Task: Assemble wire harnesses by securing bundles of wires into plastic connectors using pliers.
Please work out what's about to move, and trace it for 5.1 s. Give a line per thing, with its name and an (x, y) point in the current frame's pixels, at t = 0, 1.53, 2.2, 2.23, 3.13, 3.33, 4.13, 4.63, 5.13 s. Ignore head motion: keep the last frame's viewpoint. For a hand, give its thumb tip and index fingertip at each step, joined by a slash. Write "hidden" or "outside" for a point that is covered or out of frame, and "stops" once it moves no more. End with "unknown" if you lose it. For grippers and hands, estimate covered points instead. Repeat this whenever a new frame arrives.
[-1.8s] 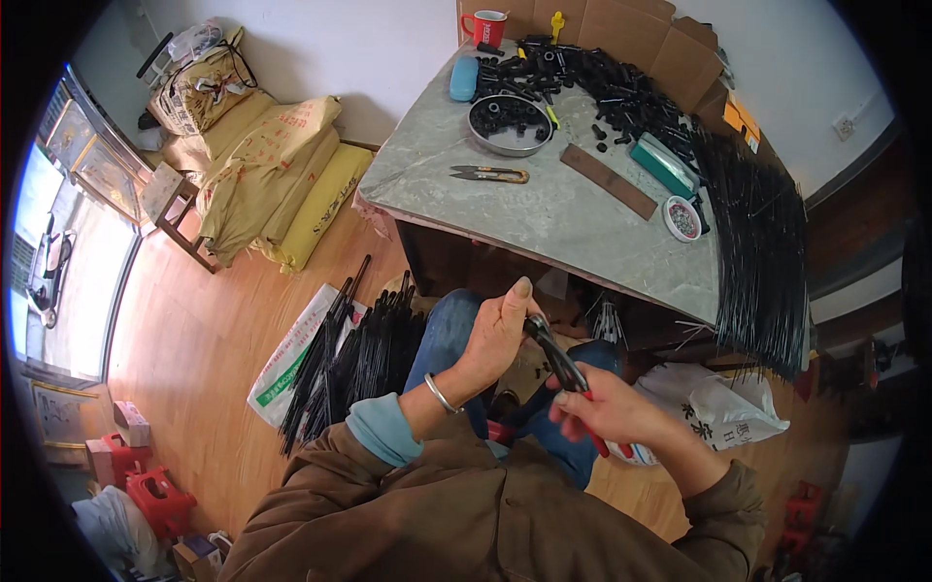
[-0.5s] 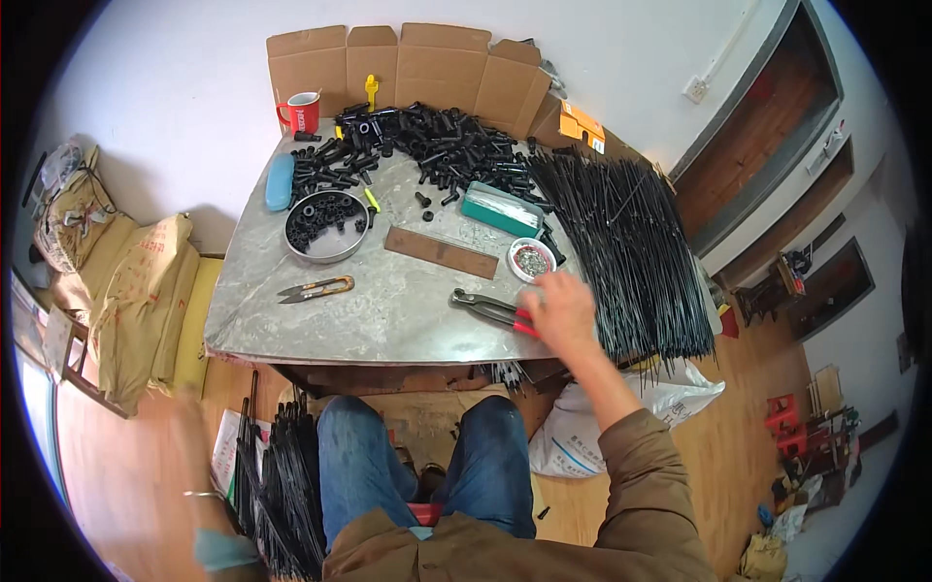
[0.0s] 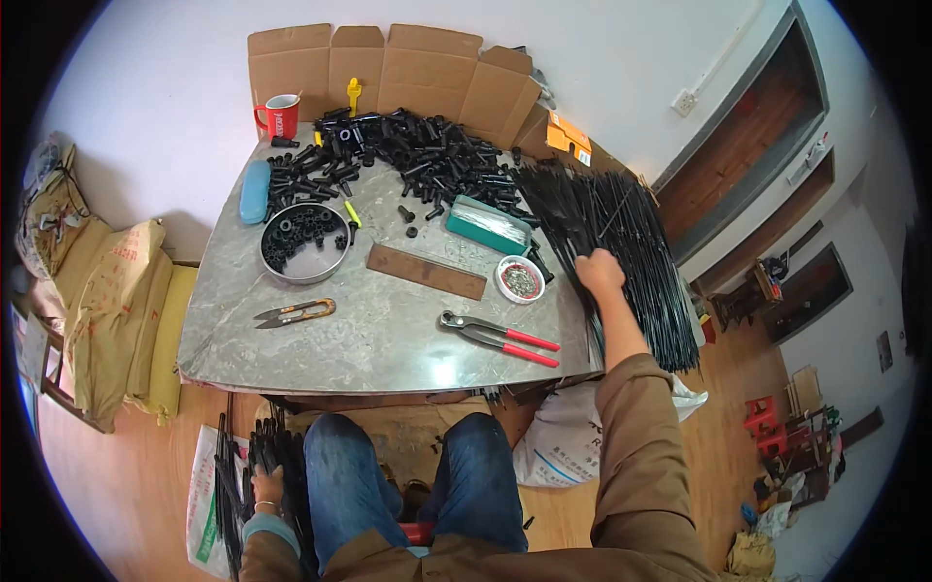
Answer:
bundle of thin black rods: (580, 240) (435, 156) outside outside (454, 249) (464, 249) (451, 235) (451, 246) (434, 247)
left hand: (270, 465)/(256, 465) (508, 130)/(506, 164) outside outside (449, 168)/(455, 189) (464, 181)/(457, 191) (455, 169)/(459, 189) (456, 168)/(457, 183) (461, 180)/(466, 193)
right hand: (585, 260)/(594, 263) (446, 338)/(444, 327) (406, 124)/(396, 166) (407, 116)/(396, 153) (468, 326)/(448, 328) (485, 321)/(466, 319) (478, 320)/(466, 306) (483, 310)/(469, 306) (717, 281)/(701, 275)

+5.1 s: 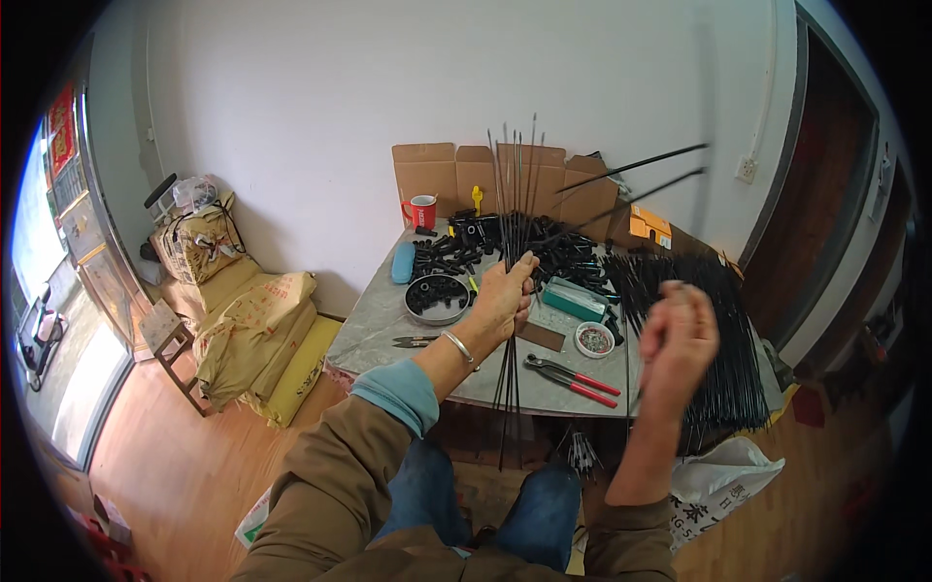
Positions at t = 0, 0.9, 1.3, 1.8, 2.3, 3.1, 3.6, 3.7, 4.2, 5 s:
bundle of thin black rods: (513, 298) (531, 294) (527, 298) (530, 294) (528, 298) (507, 277) (486, 280) (482, 283) (486, 282) (495, 295)
single thin black rod: hidden hidden hidden hidden hidden (638, 319) (660, 291) hidden hidden hidden
left hand: (527, 256)/(534, 266) (542, 258)/(550, 259) (537, 265)/(552, 276) (549, 297)/(559, 293) (546, 297)/(559, 305) (524, 283)/(532, 283) (506, 284)/(517, 277) (500, 289)/(512, 281) (502, 291)/(517, 286) (510, 304)/(529, 304)
right hand: (674, 293)/(662, 291) (546, 367)/(538, 369) (530, 405)/(515, 403) (575, 299)/(565, 300) (570, 275)/(560, 280) (651, 294)/(639, 299) (649, 308)/(655, 306) (628, 335)/(634, 334) (581, 355)/(582, 349) (514, 318)/(511, 288)

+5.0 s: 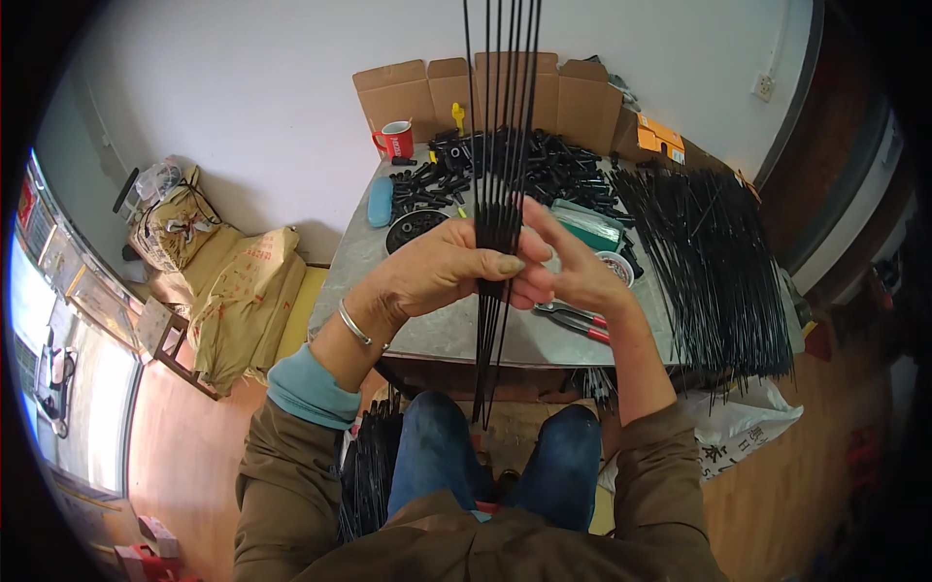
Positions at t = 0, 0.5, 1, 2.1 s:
bundle of thin black rods: (497, 240) (507, 303) (518, 302) (501, 313)
left hand: (519, 259)/(544, 253) (514, 361)/(528, 355) (521, 364)/(507, 332) (519, 285)/(532, 275)
right hand: (523, 264)/(515, 224) (551, 252)/(534, 212) (517, 257)/(502, 259) (519, 310)/(510, 305)

